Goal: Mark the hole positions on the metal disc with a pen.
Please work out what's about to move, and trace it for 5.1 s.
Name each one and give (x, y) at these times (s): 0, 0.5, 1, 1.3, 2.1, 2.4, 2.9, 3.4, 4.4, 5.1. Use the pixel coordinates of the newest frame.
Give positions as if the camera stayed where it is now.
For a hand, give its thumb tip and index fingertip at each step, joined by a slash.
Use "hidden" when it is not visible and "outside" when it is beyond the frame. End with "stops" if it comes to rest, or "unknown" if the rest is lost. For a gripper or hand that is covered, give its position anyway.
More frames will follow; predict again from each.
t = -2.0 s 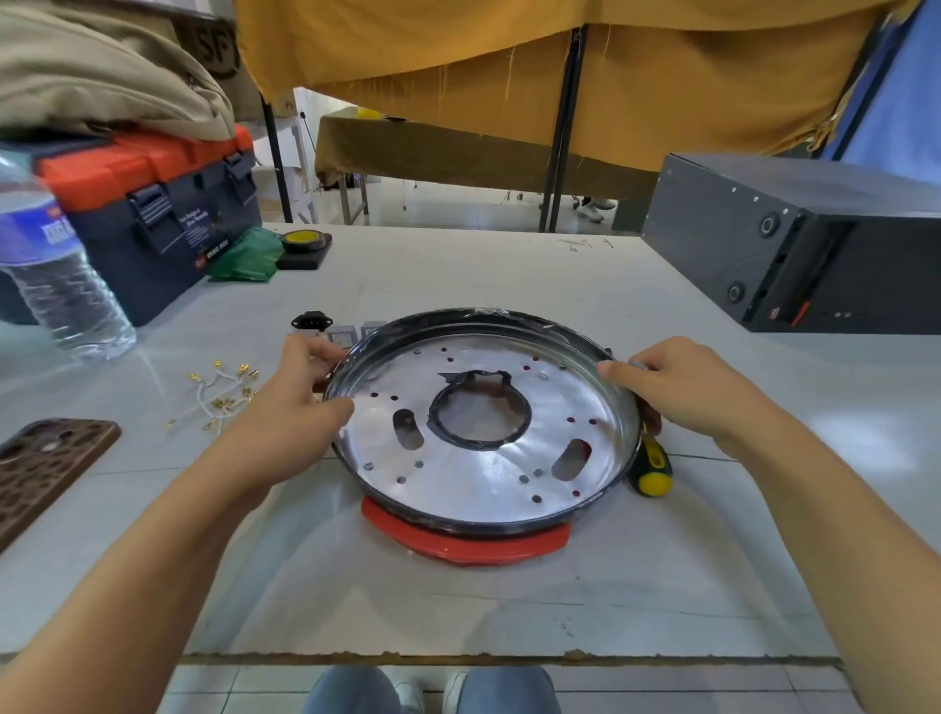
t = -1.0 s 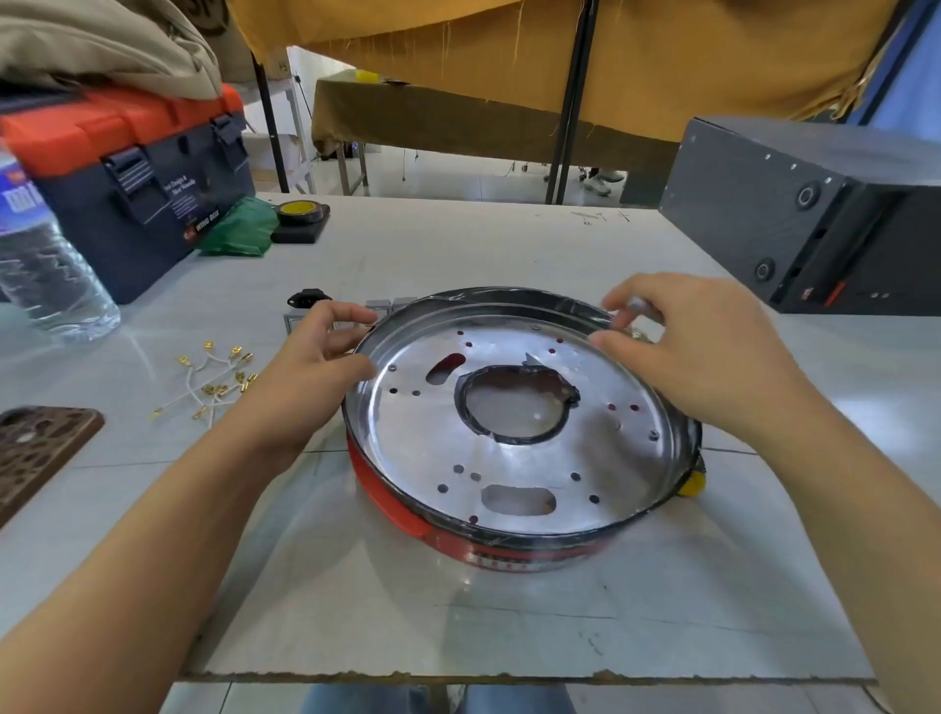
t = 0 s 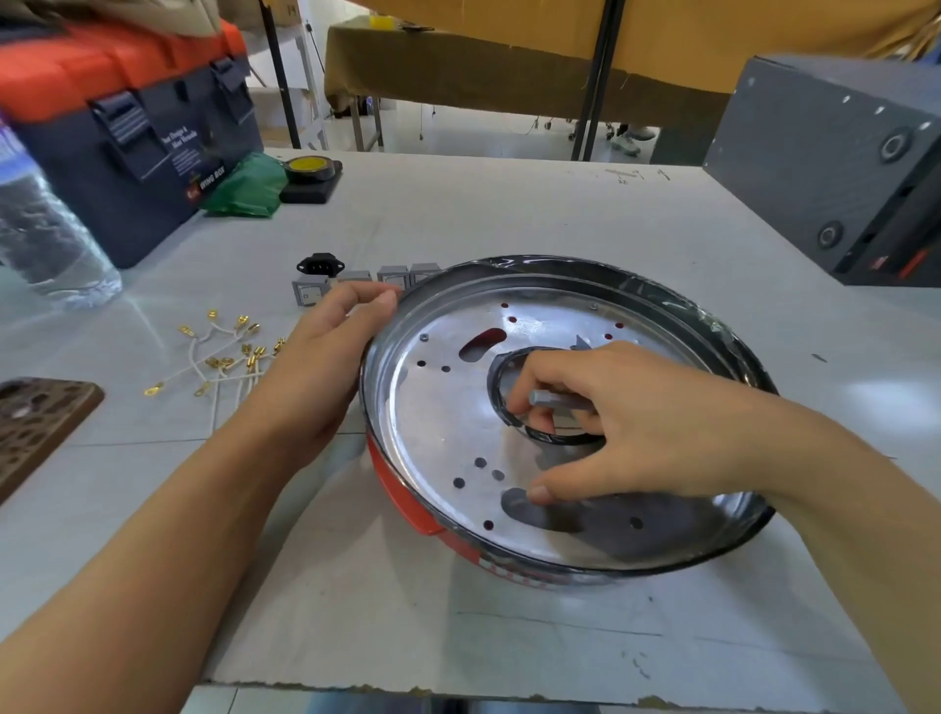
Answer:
silver pen-shaped screwdriver: (559, 399) (554, 387) (552, 384) (553, 386) (551, 387) (554, 387) (552, 387) (551, 387) (596, 363) (522, 407)
small silver screw: hidden hidden hidden hidden (418, 342) (502, 442) (491, 479) (490, 500) (486, 497) (482, 499)
left hand: (392, 297)/(412, 290) (286, 369)/(304, 366) (296, 392)/(299, 394) (303, 388)/(296, 385) (420, 334)/(419, 332) (522, 435)/(506, 436) (487, 474)/(512, 474) (495, 490)/(507, 494) (492, 494)/(505, 487) (488, 490)/(495, 485)
right hand: (515, 493)/(519, 421) (511, 479)/(509, 417) (506, 479)/(505, 415) (508, 479)/(506, 412) (508, 468)/(522, 409) (507, 472)/(519, 411) (507, 474)/(513, 407) (509, 474)/(516, 409) (576, 238)/(553, 341) (495, 339)/(501, 410)

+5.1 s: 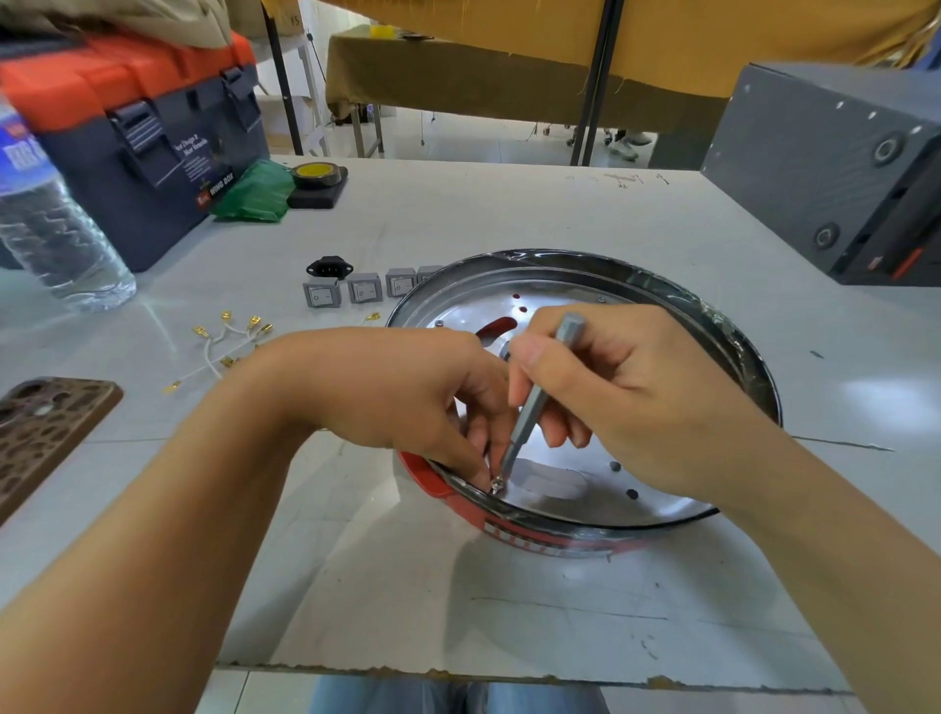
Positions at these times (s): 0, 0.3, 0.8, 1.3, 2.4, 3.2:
silver pen-shaped screwdriver: (535, 397) (531, 403) (534, 406) (529, 406) (521, 405) (514, 401)
left hand: (501, 480)/(509, 474) (501, 480)/(501, 471) (509, 486)/(507, 475) (504, 483)/(506, 461) (477, 420)/(520, 449) (466, 423)/(493, 465)
right hand: (509, 334)/(515, 401) (502, 352)/(512, 411) (508, 425)/(516, 410) (502, 426)/(505, 427) (468, 429)/(514, 421) (481, 433)/(497, 430)

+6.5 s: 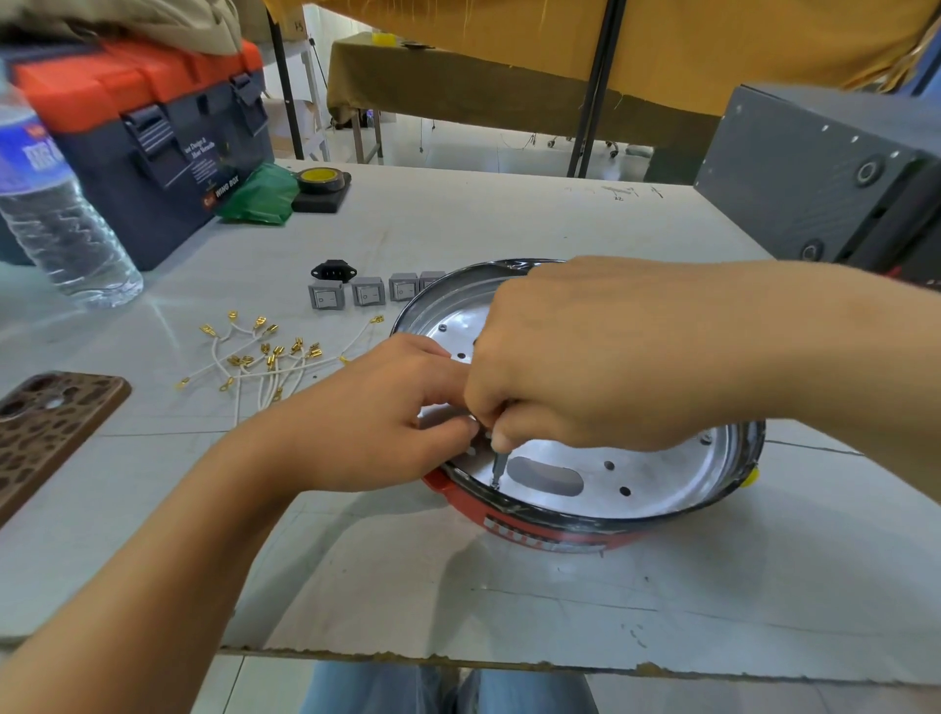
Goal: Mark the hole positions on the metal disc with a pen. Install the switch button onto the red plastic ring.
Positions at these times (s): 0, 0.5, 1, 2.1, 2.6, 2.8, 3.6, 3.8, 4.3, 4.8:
metal disc with black rim: (570, 395) (570, 395) (570, 395) (570, 395) (570, 395) (570, 395) (532, 290) (522, 292) (523, 347) (499, 371)
red plastic ring: (525, 536) (525, 536) (525, 536) (525, 536) (525, 536) (525, 536) (522, 309) (513, 308) (514, 346) (497, 361)
silver pen-shaped screwdriver: hidden hidden (500, 461) (609, 361) (619, 348) (655, 323) (863, 298) (816, 301) (738, 316) (687, 326)
left hand: (468, 414)/(487, 452) (468, 417)/(488, 450) (475, 413)/(483, 431) (500, 416)/(516, 420) (482, 512)/(481, 468) (471, 493)/(467, 472) (373, 124)/(386, 168) (328, 85)/(375, 146) (348, 244)/(382, 282) (373, 293)/(394, 309)

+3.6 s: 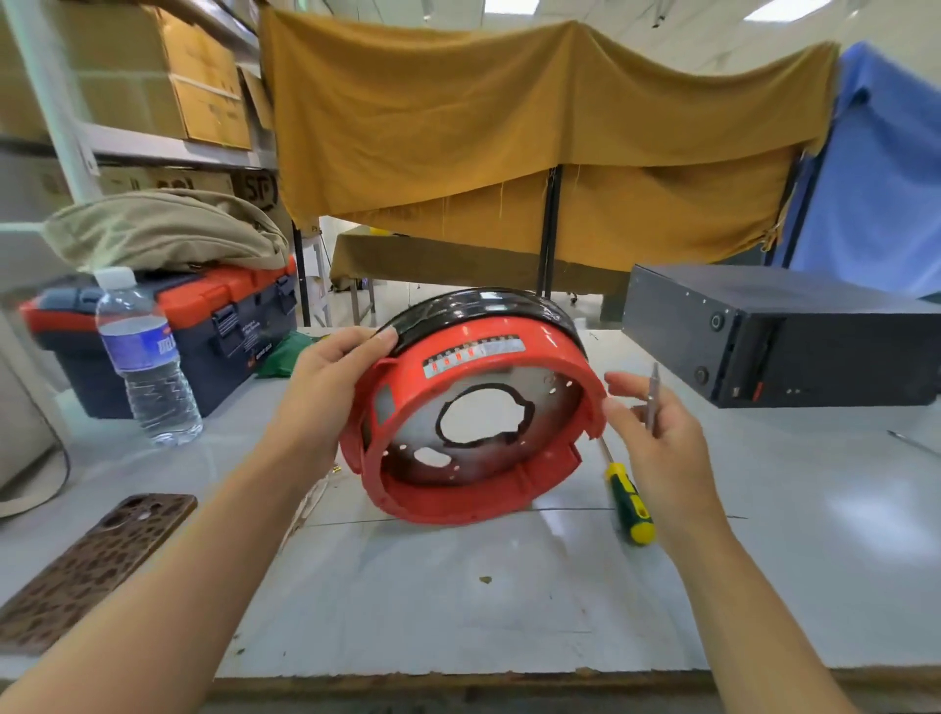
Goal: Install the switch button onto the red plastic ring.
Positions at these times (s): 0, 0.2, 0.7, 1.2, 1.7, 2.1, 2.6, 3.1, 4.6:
metal disc with black rim: (481, 408) (477, 410) (486, 449) (472, 470) (466, 465) (467, 475) (464, 480) (454, 475) (482, 449)
red plastic ring: (476, 420) (472, 420) (480, 449) (471, 463) (467, 460) (467, 470) (466, 475) (456, 475) (486, 450)
silver pen-shaped screwdriver: (653, 400) (638, 404) (613, 417) (594, 428) (593, 435) (570, 444) (574, 437) (605, 412) hidden
left hand: (393, 332)/(399, 351) (369, 314)/(391, 339) (369, 388)/(389, 411) (383, 418)/(398, 428) (385, 431)/(384, 436) (366, 440)/(387, 465) (352, 443)/(356, 464) (377, 434)/(389, 427) (324, 431)/(338, 400)
right hand: (604, 395)/(599, 376) (583, 401)/(583, 373) (583, 396)/(570, 434) (564, 403)/(571, 457) (551, 418)/(580, 472) (540, 434)/(565, 446) (552, 426)/(559, 431) (621, 423)/(605, 403) (569, 428)/(542, 399)

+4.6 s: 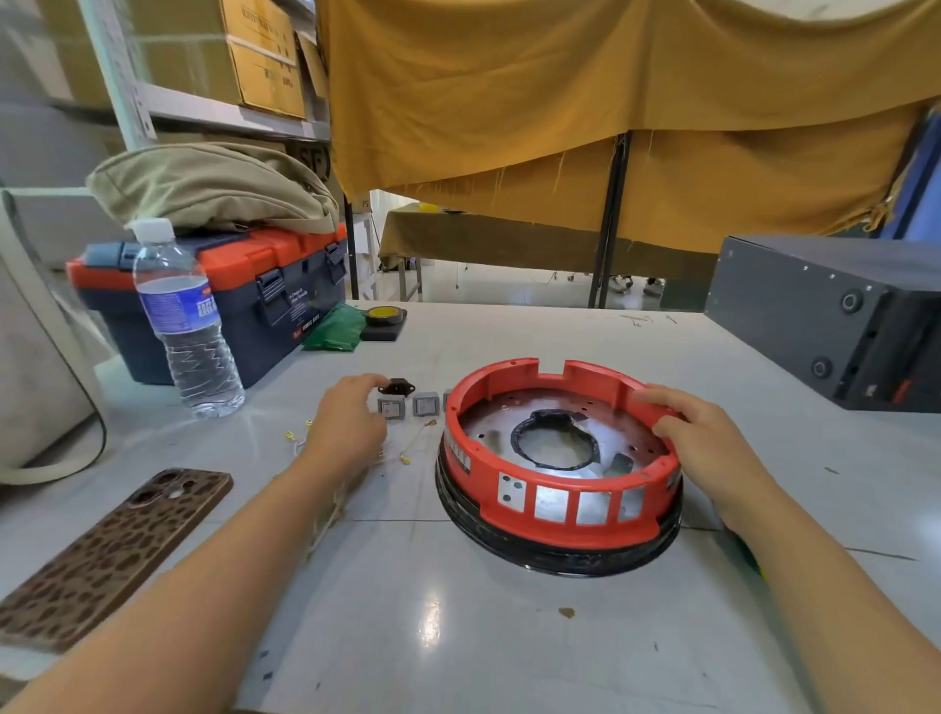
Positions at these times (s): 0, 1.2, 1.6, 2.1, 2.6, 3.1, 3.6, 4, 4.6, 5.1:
metal disc with black rim: (556, 449) (556, 449) (564, 444) stops
red plastic ring: (560, 450) (560, 450) (570, 444) (575, 439) stops
gray square switch button: (391, 406) (472, 416) (487, 450) (527, 500) (538, 486) stops
left hand: (371, 412)/(387, 377) (477, 424)/(489, 390) (486, 464)/(503, 430) (531, 508)/(539, 473) (534, 505)/(541, 470) (534, 499)/(528, 475) (534, 476)/(542, 430) (532, 472)/(545, 449) (538, 466)/(547, 452) (534, 462)/(542, 456)
right hand: (664, 426)/(629, 388) (647, 375)/(641, 392) (537, 485)/(540, 472) (557, 475)/(547, 467) (541, 493)/(544, 469) (545, 482)/(543, 468) (546, 472)/(538, 470) (551, 482)/(548, 483) (550, 482)/(544, 481) (548, 474)/(551, 483)

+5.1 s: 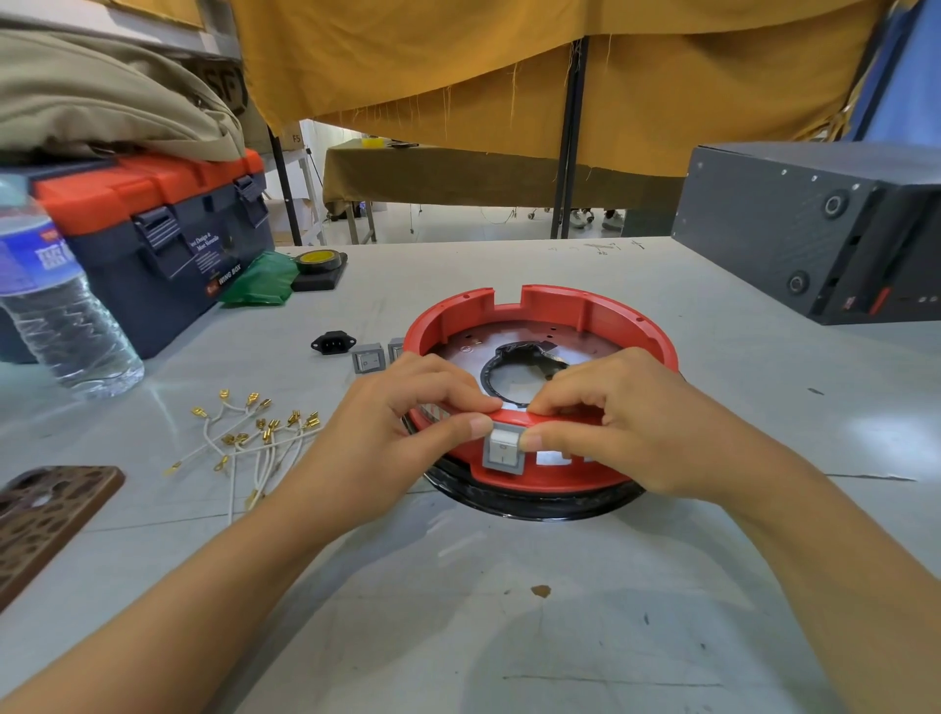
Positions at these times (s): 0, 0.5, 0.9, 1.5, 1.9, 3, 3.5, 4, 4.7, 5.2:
metal disc with black rim: (531, 387) (535, 388) (535, 389) (545, 360) (545, 360) (545, 360) (545, 360) (560, 348) (568, 348) (571, 349)
red plastic ring: (540, 387) (545, 389) (544, 389) (553, 359) (553, 359) (553, 359) (553, 359) (572, 344) (585, 344) (586, 346)
gray square switch button: (504, 448) (508, 447) (507, 445) (521, 397) stops
gray square switch button: (368, 359) (368, 359) (368, 359) (368, 359) (368, 359) (379, 307) (438, 342) (553, 427) (558, 416) (557, 413)
left hand: (493, 420)/(503, 411) (491, 460)/(500, 404) (501, 456)/(502, 406) (405, 368)/(426, 343) (377, 367)/(378, 315) (366, 299)/(374, 291) (456, 353)/(461, 311) (555, 433)/(566, 404) (560, 416)/(561, 387) (545, 400)/(536, 367)
right hand: (512, 433)/(517, 441) (501, 478)/(551, 447) (502, 459)/(544, 443) (538, 425)/(537, 424) (554, 387)/(543, 387) (570, 390)/(553, 385) (573, 379)/(548, 384) (581, 377)/(550, 378) (555, 415)/(541, 379) (557, 408)/(547, 380)

